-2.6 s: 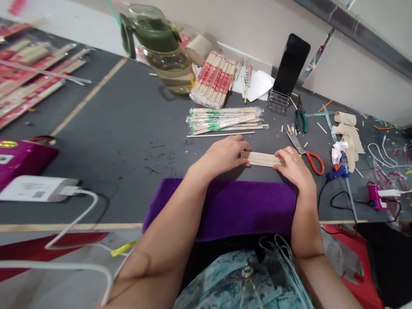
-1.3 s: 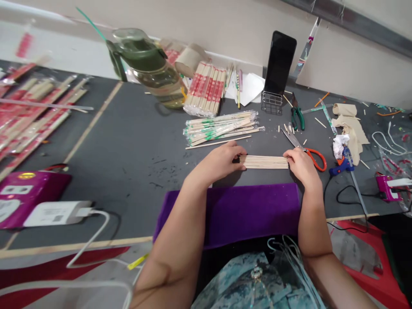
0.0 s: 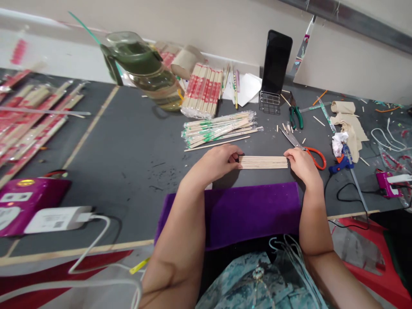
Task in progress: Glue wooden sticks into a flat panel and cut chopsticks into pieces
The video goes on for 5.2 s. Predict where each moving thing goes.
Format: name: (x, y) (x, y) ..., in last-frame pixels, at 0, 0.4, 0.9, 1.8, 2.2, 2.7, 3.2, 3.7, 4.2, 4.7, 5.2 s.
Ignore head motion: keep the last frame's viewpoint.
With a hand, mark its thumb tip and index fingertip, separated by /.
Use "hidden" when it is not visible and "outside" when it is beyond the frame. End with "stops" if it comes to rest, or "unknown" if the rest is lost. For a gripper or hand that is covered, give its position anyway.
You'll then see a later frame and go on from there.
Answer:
left hand: (239, 165)/(243, 159) (241, 165)/(243, 160) (241, 165)/(242, 162) (235, 163)/(242, 158) (235, 162)/(243, 156) (237, 162)/(243, 157) (234, 161)/(239, 158) (235, 161)/(239, 160) (235, 154)/(242, 152) (246, 152)/(252, 154) (276, 152)/(274, 156)
right hand: (291, 156)/(283, 158) (291, 156)/(282, 159) (291, 156)/(282, 159) (291, 154)/(283, 156) (290, 156)/(282, 157) (290, 155)/(282, 155) (290, 156)/(283, 154) (290, 155)/(283, 155) (292, 154)/(284, 154) (293, 151)/(284, 152) (300, 143)/(295, 145)

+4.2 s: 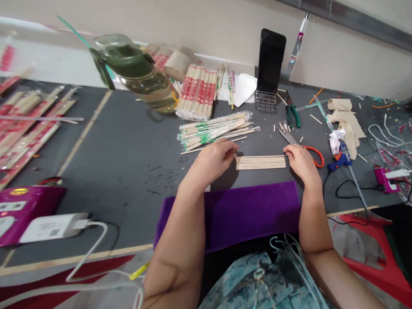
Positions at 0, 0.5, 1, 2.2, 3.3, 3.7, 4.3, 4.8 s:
scissors with orange and yellow handles: (300, 147) (300, 147) (299, 150) (296, 149) (302, 150) (299, 142) (288, 151) (287, 152)
single wooden chopstick: (261, 156) (261, 156) (261, 156) (258, 155) (253, 146) (246, 138) (238, 134) (241, 136)
left hand: (233, 155)/(239, 153) (243, 152)/(249, 154) (273, 151)/(272, 156) (271, 154)/(271, 157) (266, 140)/(271, 141) (265, 128)/(266, 131) (257, 124)/(257, 127) (261, 129)/(260, 135)
right hand: (289, 153)/(282, 154) (290, 150)/(282, 151) (298, 142)/(293, 144) (301, 137)/(302, 138) (303, 158)/(307, 146) (294, 157)/(302, 144) (283, 164)/(293, 148) (283, 166)/(290, 152)

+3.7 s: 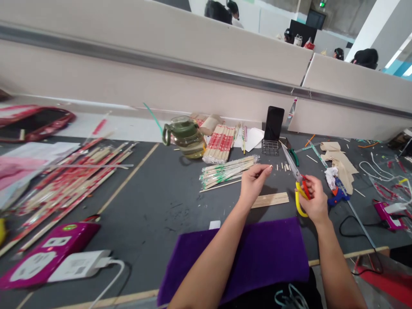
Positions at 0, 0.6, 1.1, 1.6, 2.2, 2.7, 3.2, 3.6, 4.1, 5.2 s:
scissors with orange and yellow handles: (299, 179) (291, 186) (290, 188) stops
single wooden chopstick: (257, 177) (252, 174) (254, 176) (257, 181) (259, 183) (258, 184) (259, 184) (257, 184) (259, 186) (261, 187)
left hand: (272, 168)/(272, 171) (266, 167)/(266, 168) (269, 170)/(268, 174) (273, 174)/(273, 182) (277, 177)/(275, 183) (275, 176)/(275, 183) (277, 176)/(273, 184) (276, 177)/(276, 184) stops
right hand: (297, 192)/(303, 179) (288, 199)/(295, 184) (288, 201)/(293, 187) (287, 203)/(291, 188) (287, 203)/(290, 194) (287, 202)/(289, 191) (286, 204)/(289, 195) (286, 203)/(291, 191) (285, 203)/(288, 194) (286, 201)/(289, 187)

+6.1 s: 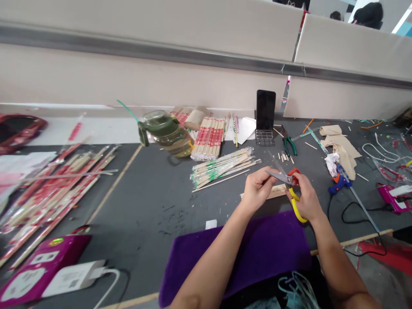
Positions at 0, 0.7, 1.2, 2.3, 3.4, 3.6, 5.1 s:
right hand: (288, 190)/(290, 177) (291, 191)/(290, 180) (292, 194)/(289, 181) (292, 195)/(289, 187) (290, 193)/(288, 182) stops

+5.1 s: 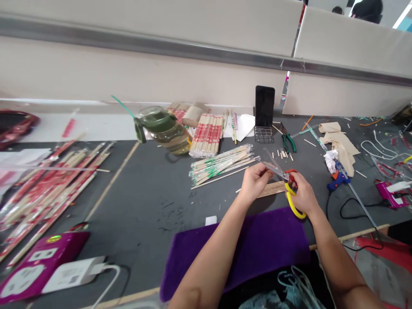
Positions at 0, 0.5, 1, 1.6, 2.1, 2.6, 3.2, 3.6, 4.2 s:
scissors with orange and yellow handles: (287, 178) (288, 179) (287, 178) (288, 179) (287, 177) (290, 176) (298, 171) (299, 173) (300, 170)
right hand: (289, 191)/(285, 180) (290, 192)/(286, 181) (289, 191)/(286, 181) (290, 191)/(288, 184) (288, 189)/(286, 178) (289, 188)/(290, 185) (298, 181)/(302, 175) (299, 183)/(304, 177) (281, 171)/(277, 174)

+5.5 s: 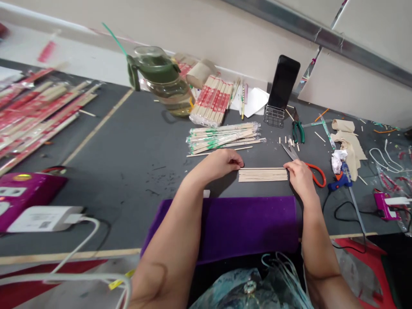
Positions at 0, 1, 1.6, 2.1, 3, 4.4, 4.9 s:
left hand: (239, 166)/(242, 169) (237, 168)/(240, 170) (236, 168)/(241, 169) (237, 168)/(240, 170) (240, 167)/(241, 171) (228, 156)/(232, 156) (225, 154)/(225, 154)

